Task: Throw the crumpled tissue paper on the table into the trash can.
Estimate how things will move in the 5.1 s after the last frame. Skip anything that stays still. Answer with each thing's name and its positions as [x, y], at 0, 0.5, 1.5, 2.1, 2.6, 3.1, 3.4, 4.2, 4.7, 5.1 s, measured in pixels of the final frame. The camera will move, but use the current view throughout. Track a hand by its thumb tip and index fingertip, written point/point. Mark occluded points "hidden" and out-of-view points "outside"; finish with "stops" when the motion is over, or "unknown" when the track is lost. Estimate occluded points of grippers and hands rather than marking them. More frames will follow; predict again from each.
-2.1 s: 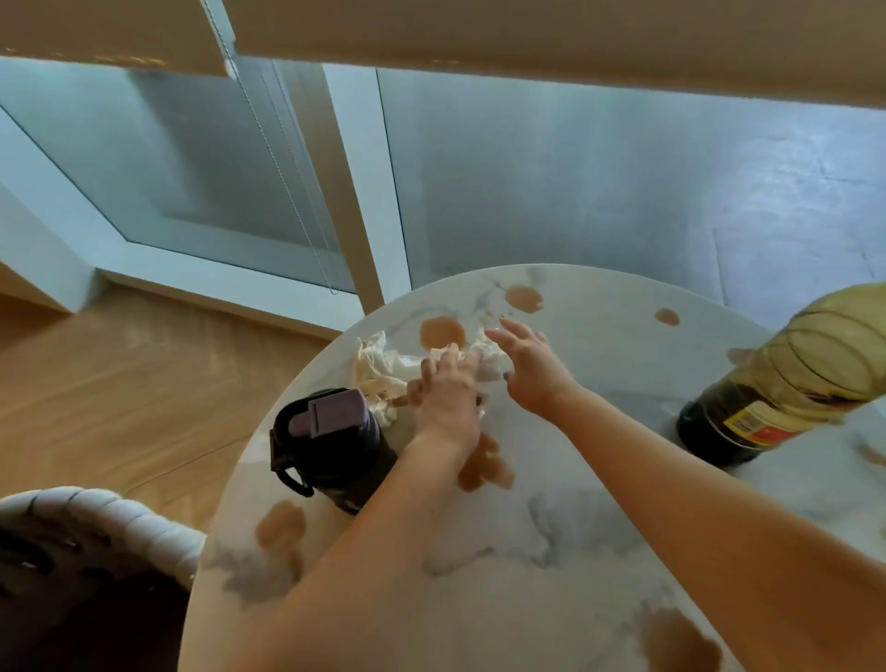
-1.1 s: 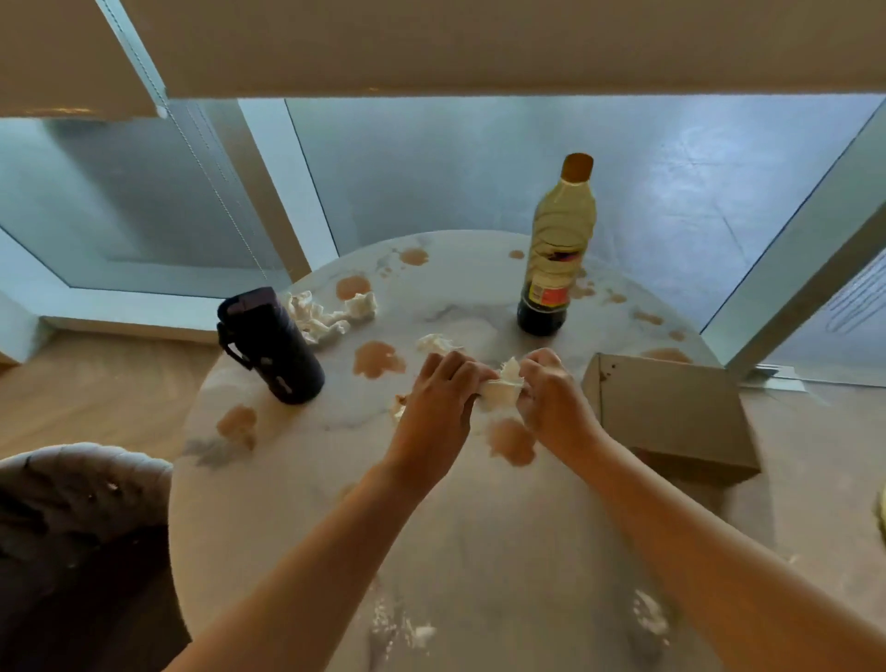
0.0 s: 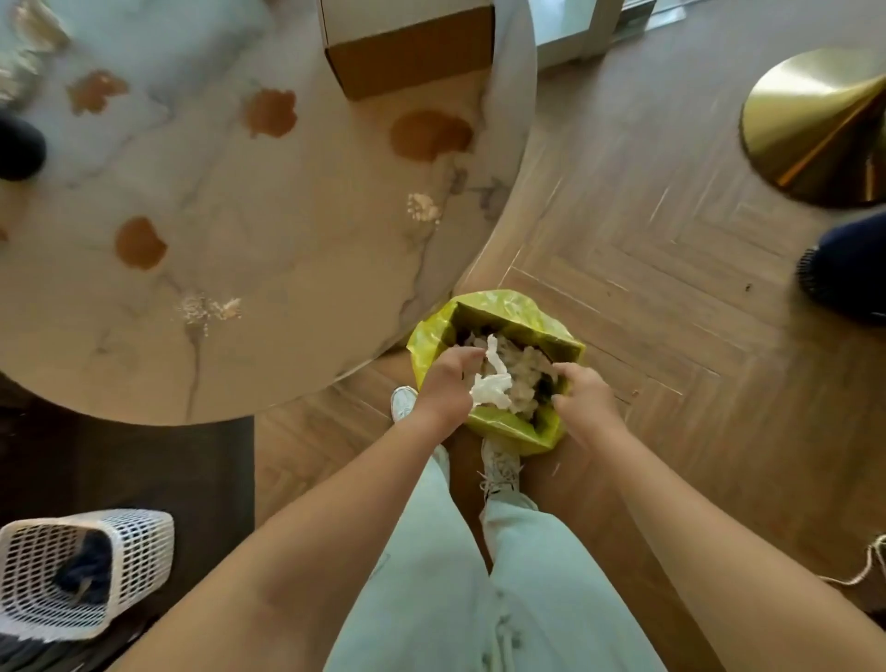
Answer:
crumpled white tissue: [14, 76] [14, 76] [14, 76] [15, 64] outside [429, 269] [520, 391] hidden hidden hidden
small crumpled white tissue: [42, 25] [42, 25] [42, 25] [41, 16] outside [470, 243] [552, 364] hidden hidden hidden
left hand: [456, 388]/[480, 347] [390, 334]/[409, 309] [39, 61]/[0, 17] [25, 67]/[28, 45] [55, 9]/outside [441, 295]/[450, 281] [502, 381]/[518, 371] [465, 366]/[480, 344] [252, 320]/[257, 289] [9, 297]/[3, 265]
right hand: [560, 395]/[555, 360] [473, 289]/[455, 271] [60, 19]/outside [67, 20]/[52, 22] outside [481, 265]/[475, 235] [557, 378]/[554, 355] [538, 351]/[535, 328] [345, 209]/[318, 181] [137, 137]/[110, 114]

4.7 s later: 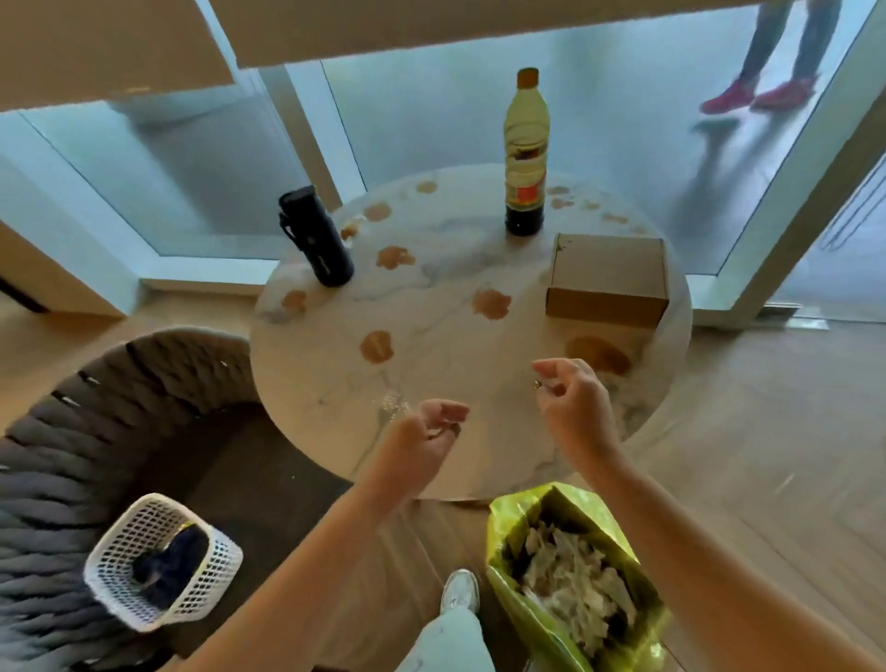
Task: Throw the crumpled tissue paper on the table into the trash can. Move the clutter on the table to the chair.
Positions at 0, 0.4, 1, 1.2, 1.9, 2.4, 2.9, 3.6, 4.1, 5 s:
small white tissue wad: [341, 247] [341, 247] [341, 247] [341, 247] [345, 241] [323, 205] [296, 129] [642, 519] [626, 562] hidden
brown-stained tissue scrap: [349, 231] [349, 231] [349, 231] [349, 231] [350, 220] [352, 200] [379, 175] [648, 502] hidden hidden
left hand: [455, 428]/[469, 411] [318, 353]/[327, 336] [294, 250]/[302, 242] [323, 247]/[328, 236] [332, 244]/[336, 237] [315, 215]/[317, 208] [292, 138]/[289, 128] [629, 525]/[633, 510] [599, 579]/[599, 561] [553, 367]/[551, 348]
right hand: [544, 386]/[533, 365] [433, 301]/[426, 287] [367, 216]/[363, 210] [365, 222]/[359, 212] [365, 221]/[354, 220] [369, 200]/[353, 202] [401, 178]/[380, 177] [666, 510]/[655, 499] [643, 610]/[644, 589] [646, 366]/[656, 347]

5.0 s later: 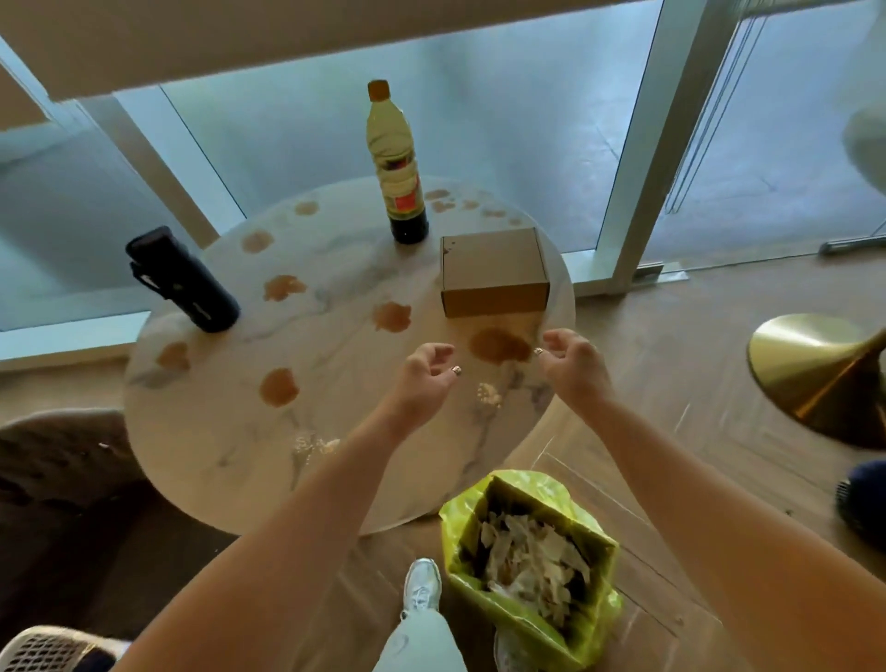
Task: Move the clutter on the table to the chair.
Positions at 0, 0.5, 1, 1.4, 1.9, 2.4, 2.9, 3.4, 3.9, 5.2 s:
brown cardboard box: [493, 270] [499, 279] [502, 277] [436, 272] [192, 410] [28, 569] [135, 552] [166, 549] [171, 540] [171, 540]
black flask with purple lid: [186, 280] [186, 280] [186, 280] [186, 280] [186, 280] [186, 280] [186, 280] [186, 280] [186, 280] outside
left hand: [455, 370]/[451, 351] [454, 277]/[434, 273] [454, 279]/[448, 280] [394, 286]/[392, 287] [124, 464]/[120, 461] outside [99, 595]/[92, 597] [138, 579]/[121, 573] [120, 386]/[95, 368] outside
right hand: [538, 350]/[544, 330] [523, 274]/[554, 271] [527, 263]/[536, 268] [472, 258]/[480, 265] [222, 376]/[238, 376] [27, 530]/[52, 509] [149, 517]/[151, 492] [166, 522]/[164, 504] [112, 360]/[108, 335] outside

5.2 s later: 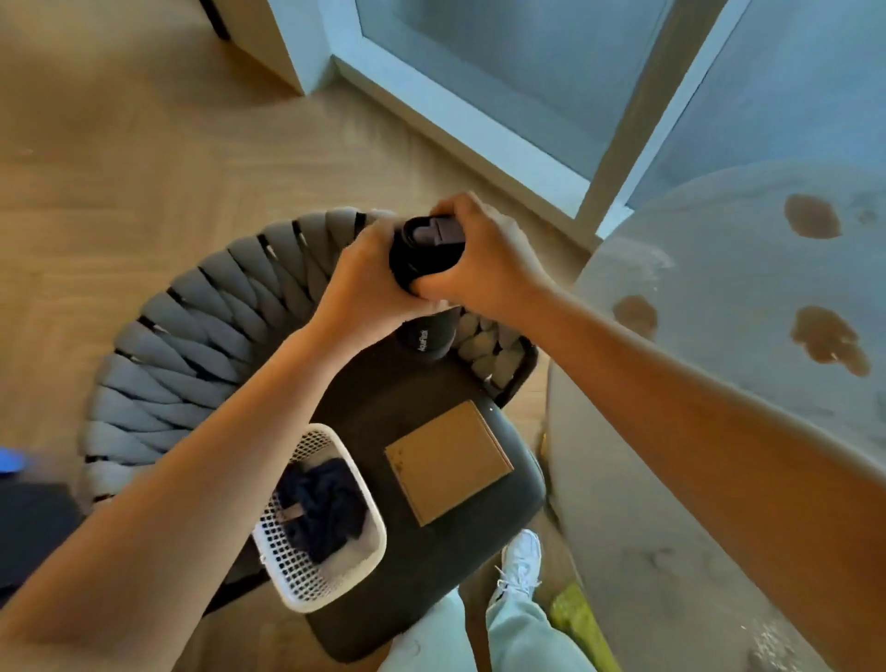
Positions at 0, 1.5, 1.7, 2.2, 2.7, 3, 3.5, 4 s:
black flask with purple lid: [428, 281] [385, 359] stops
soy sauce bottle with yellow cap: outside outside outside outside outside outside [429, 343] [360, 395]
left hand: [452, 297]/[434, 239] [858, 341]/[863, 269] outside outside outside outside [463, 385]/[429, 273] [365, 432]/[342, 365]
right hand: [415, 280]/[429, 214] [882, 314]/outside outside outside outside outside [406, 272]/[445, 246] [319, 390]/[339, 370]

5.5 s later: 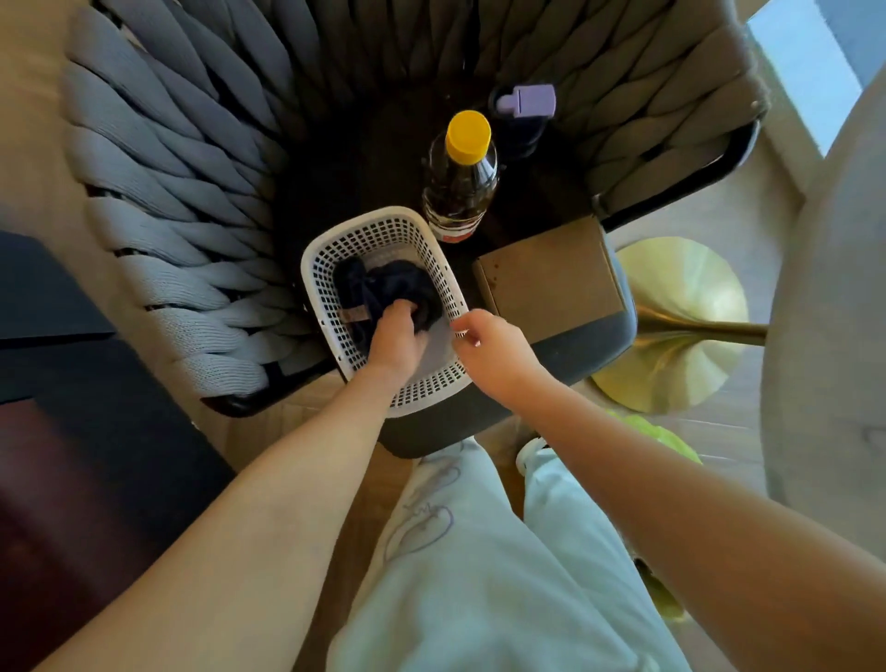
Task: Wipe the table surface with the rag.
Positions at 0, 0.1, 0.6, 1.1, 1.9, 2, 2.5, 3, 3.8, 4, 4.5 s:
dark blue rag: [388, 295] [387, 290] [710, 336] outside outside outside outside outside outside outside outside
left hand: [425, 328]/[412, 308] [418, 314]/[406, 301] [658, 283]/[695, 276] outside [871, 351]/[833, 313] [838, 309]/[785, 269] [852, 303]/[798, 244] [864, 305]/[814, 240] [835, 297]/[810, 236] [822, 292]/[799, 236] [821, 293]/[800, 232]
right hand: [462, 333]/[449, 320] [470, 325]/[455, 309] [708, 271]/[593, 273] outside outside outside outside outside [862, 500]/outside outside outside

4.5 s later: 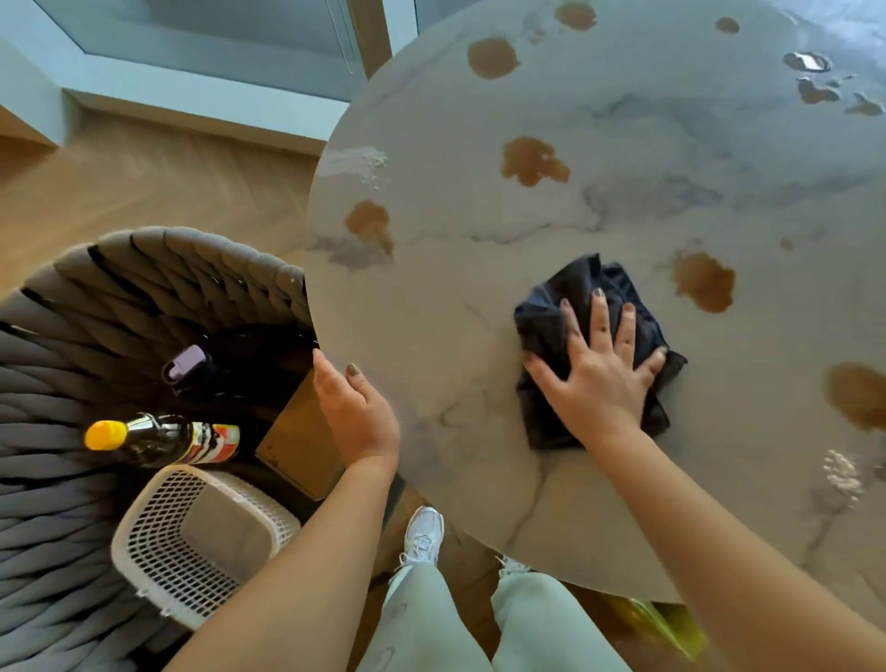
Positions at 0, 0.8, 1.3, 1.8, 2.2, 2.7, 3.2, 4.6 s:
dark blue rag: [595, 353] [471, 390] [426, 302] [402, 271] [391, 204] [385, 189] [371, 162] [365, 166]
left hand: [350, 367]/[315, 345] [375, 360]/[352, 315] [374, 363]/[350, 318] [374, 370]/[353, 323] [400, 352]/[378, 309] [405, 351]/[389, 305] [404, 343]/[388, 303] [405, 342]/[388, 305]
right hand: [526, 353]/[564, 301] [421, 402]/[438, 359] [382, 317]/[393, 275] [364, 288]/[370, 248] [345, 224]/[356, 176] [346, 206]/[350, 165] [335, 177]/[330, 144] [332, 178]/[321, 151]

